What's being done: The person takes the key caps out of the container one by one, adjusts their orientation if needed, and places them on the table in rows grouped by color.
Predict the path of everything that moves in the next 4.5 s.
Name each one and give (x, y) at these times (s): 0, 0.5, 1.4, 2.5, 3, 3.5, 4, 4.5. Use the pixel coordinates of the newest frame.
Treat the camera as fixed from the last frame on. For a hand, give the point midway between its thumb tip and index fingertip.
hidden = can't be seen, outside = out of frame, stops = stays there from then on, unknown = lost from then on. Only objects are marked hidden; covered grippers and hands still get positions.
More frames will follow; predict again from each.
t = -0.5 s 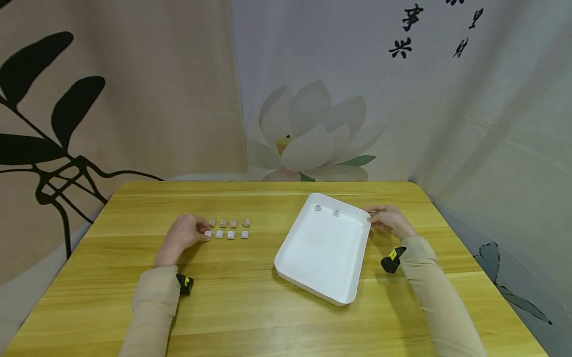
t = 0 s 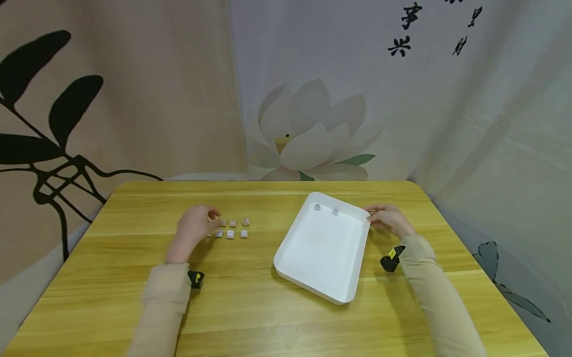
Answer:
white key cap: (316, 207) (316, 207) (318, 206) (321, 206) (315, 200) (298, 205) (266, 203) (222, 211)
left hand: (217, 219) (298, 203) (320, 204) (320, 207) (314, 202) (296, 205) (263, 204) (219, 212)

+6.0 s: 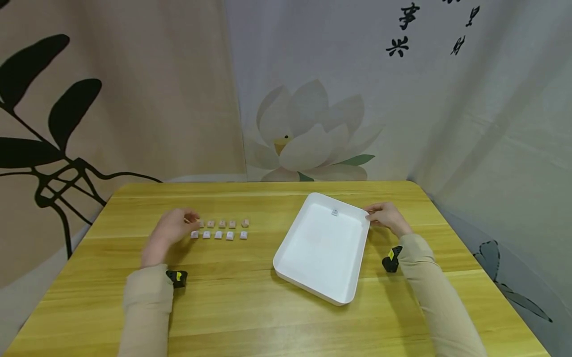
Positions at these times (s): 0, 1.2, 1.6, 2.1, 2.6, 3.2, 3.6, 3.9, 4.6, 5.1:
white key cap: (335, 212) (335, 212) (334, 214) (332, 215) (334, 216) (323, 210) (305, 205) (283, 206) (194, 218) (186, 233)
left hand: (197, 221) (330, 201) (332, 209) (331, 217) (333, 218) (325, 212) (303, 207) (281, 208) (193, 220) (182, 234)

